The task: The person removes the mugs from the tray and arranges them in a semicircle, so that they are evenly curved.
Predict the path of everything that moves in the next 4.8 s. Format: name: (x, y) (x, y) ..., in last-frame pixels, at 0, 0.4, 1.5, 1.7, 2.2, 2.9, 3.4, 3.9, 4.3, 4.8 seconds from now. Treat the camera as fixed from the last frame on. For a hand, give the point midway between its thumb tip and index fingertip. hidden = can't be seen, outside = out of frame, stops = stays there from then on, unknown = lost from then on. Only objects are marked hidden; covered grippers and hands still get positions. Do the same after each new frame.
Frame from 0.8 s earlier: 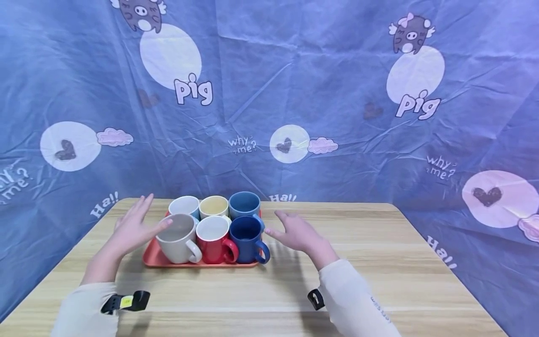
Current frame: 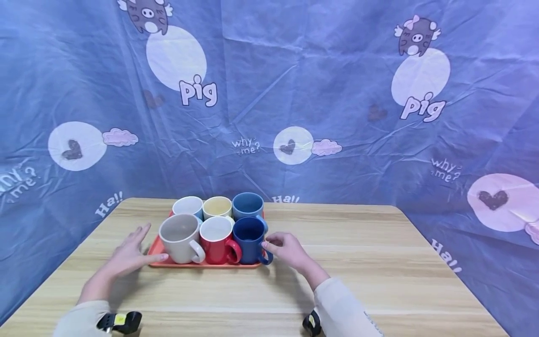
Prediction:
dark navy blue mug: (249, 240) (249, 240) (248, 240) (247, 240) (247, 239) (252, 225) (283, 204) (322, 198) (335, 202) (339, 207)
left hand: (157, 241) (160, 251) stops
right hand: (267, 245) (265, 248) (263, 250) (263, 250) (264, 249) (274, 237) (306, 216) (342, 209) (349, 211) (350, 215)

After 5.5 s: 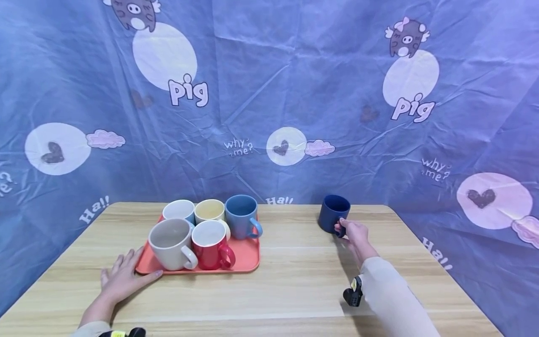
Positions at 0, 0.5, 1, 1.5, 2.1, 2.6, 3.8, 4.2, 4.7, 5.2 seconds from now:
red mug with white interior: (210, 244) (210, 244) (210, 244) (210, 244) (210, 244) (210, 244) (210, 245) (210, 245) (209, 242) (215, 227)
right hand: (346, 221) (345, 221) (355, 217) (341, 205) (281, 219) (247, 242) (225, 256) (225, 254) (226, 250) (237, 235)

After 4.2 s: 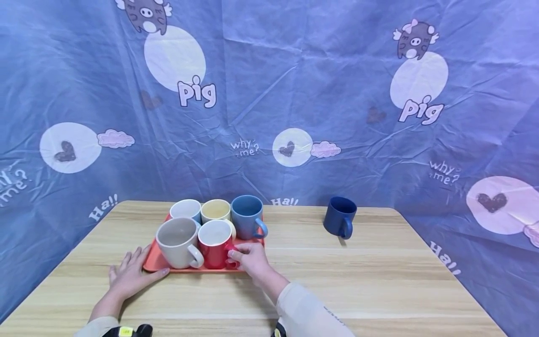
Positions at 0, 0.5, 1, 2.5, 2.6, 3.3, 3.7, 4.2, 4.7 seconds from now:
red mug with white interior: (216, 244) (215, 241) (221, 227) (306, 201) (308, 203) (312, 212) (313, 214) stops
right hand: (231, 253) (232, 250) (243, 235) (327, 206) (326, 208) (327, 217) (328, 219) (329, 221) (333, 224)

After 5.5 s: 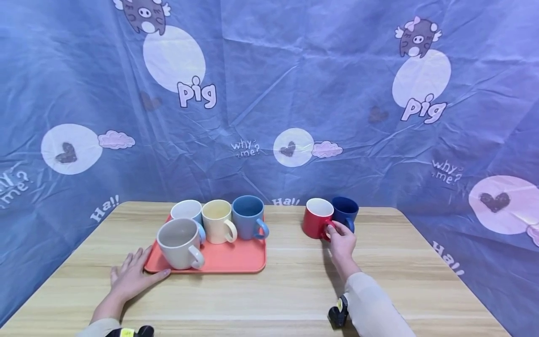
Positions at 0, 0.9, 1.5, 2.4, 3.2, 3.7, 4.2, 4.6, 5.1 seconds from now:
right hand: (336, 225) (330, 206) (281, 204) (214, 244) (194, 257) (194, 257) (195, 255) (197, 254) (203, 250)

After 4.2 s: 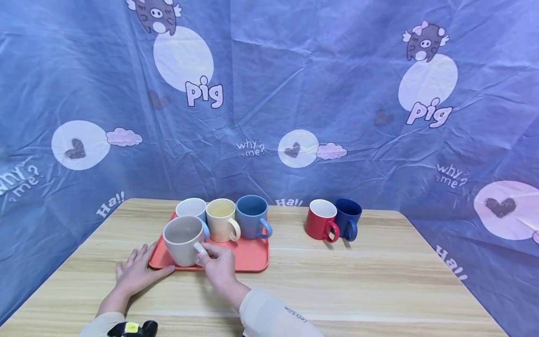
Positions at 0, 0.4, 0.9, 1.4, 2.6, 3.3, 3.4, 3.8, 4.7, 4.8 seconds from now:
large light gray mug: (185, 242) (187, 241) (191, 242) (191, 241) (295, 185) (354, 181) (358, 181) (380, 184) (391, 210) (389, 214)
right hand: (200, 252) (202, 251) (208, 247) (213, 244) (319, 194) (378, 188) (385, 191) (407, 196) (414, 217) (412, 221)

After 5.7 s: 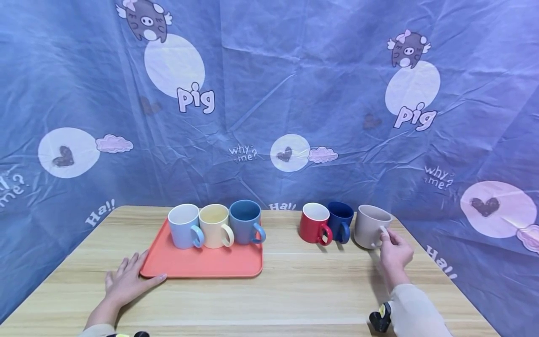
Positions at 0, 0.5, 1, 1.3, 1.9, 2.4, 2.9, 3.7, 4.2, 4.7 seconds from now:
right hand: (394, 233) (390, 232) (386, 235) (385, 236) (385, 237) (385, 238) (399, 230) (340, 198) (290, 215) (263, 232)

